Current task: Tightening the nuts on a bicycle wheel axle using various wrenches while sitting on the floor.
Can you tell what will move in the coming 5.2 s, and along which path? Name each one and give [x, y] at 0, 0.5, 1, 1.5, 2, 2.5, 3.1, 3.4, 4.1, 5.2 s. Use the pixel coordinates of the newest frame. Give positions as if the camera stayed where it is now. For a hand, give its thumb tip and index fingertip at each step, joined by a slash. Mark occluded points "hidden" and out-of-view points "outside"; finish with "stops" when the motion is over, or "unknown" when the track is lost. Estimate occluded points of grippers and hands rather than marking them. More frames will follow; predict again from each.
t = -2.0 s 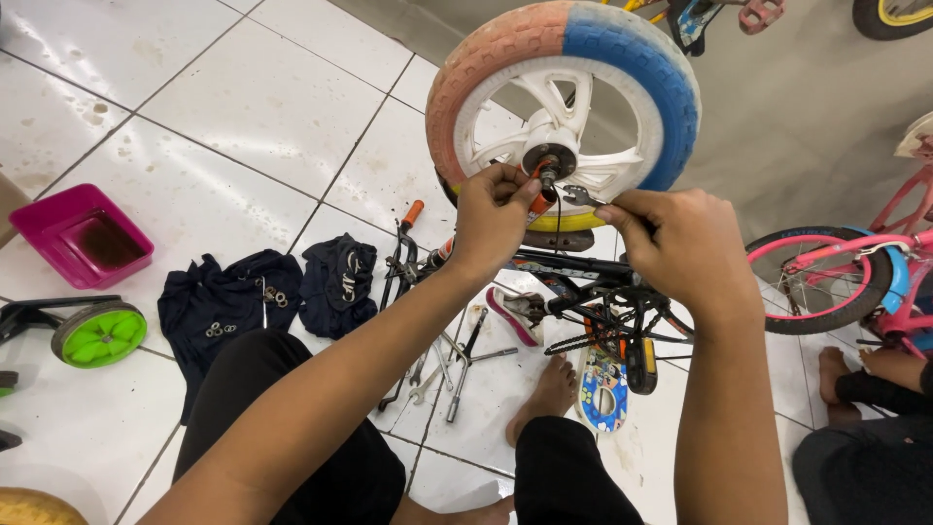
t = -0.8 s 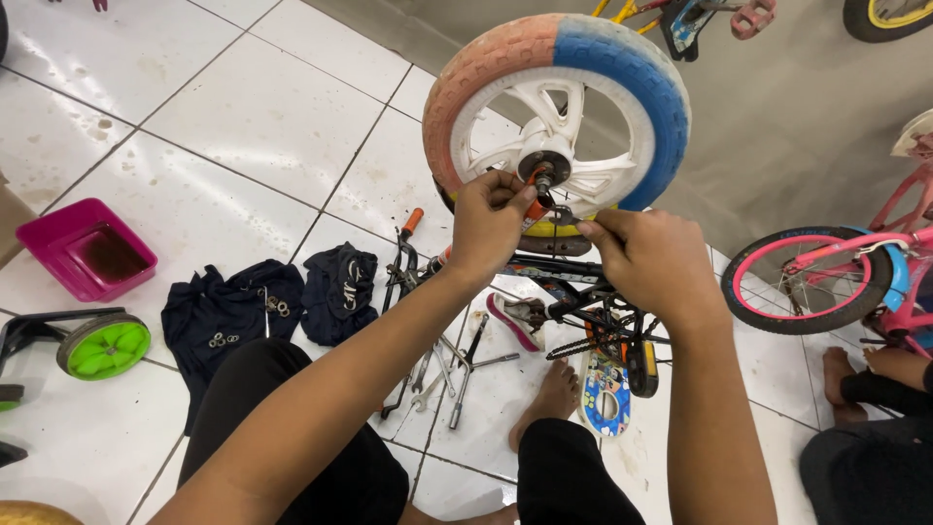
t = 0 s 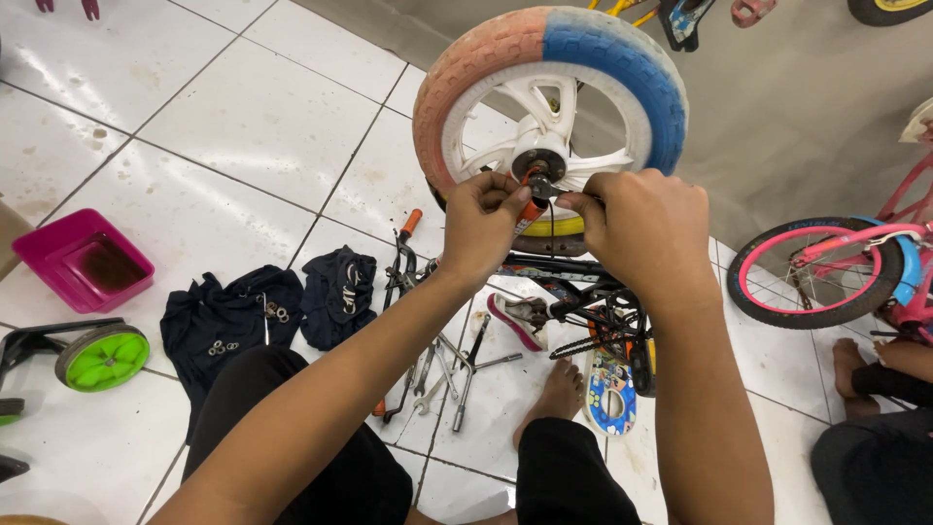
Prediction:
steel open-ended wrench: [557, 191] [560, 190] [556, 205] [566, 197] [557, 195] [565, 210] [561, 194] [558, 197] [553, 214] [555, 200]
right hand: [573, 200]/[594, 203] [577, 197]/[594, 201] [557, 219]/[565, 251] [575, 203]/[596, 202] [564, 208]/[575, 213] [570, 222]/[580, 242] [575, 198]/[592, 202] [574, 202]/[590, 207] [561, 224]/[574, 246] [557, 211]/[573, 229]

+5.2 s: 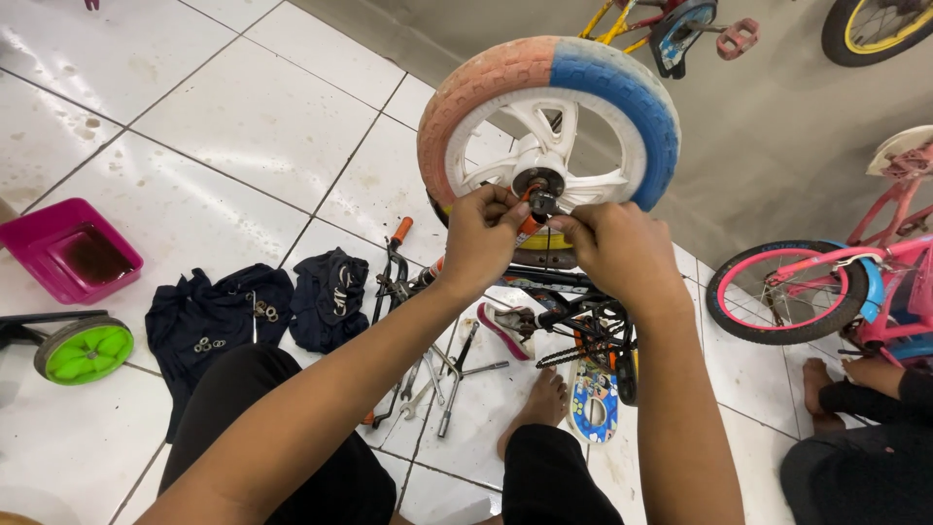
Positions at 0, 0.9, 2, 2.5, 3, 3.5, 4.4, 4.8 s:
steel open-ended wrench: [557, 211] [559, 210] [575, 218] [552, 210] [556, 211] [554, 209] [561, 214] [555, 208]
right hand: [559, 222]/[574, 240] [568, 220]/[588, 222] [580, 223]/[589, 249] [562, 217]/[583, 231] [566, 219]/[585, 236] [560, 217]/[580, 229] [564, 219]/[597, 241] [563, 215]/[582, 222]

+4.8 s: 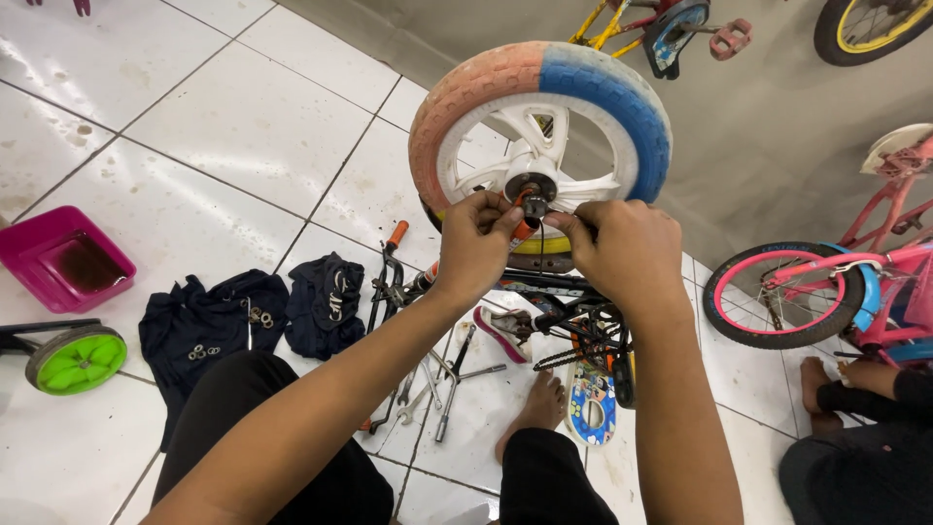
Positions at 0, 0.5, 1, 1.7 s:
steel open-ended wrench: [550, 211] [553, 235] [526, 243] [524, 255]
right hand: [558, 218]/[577, 225] [529, 248]/[554, 280] [538, 211]/[515, 205] [529, 223]/[541, 218]

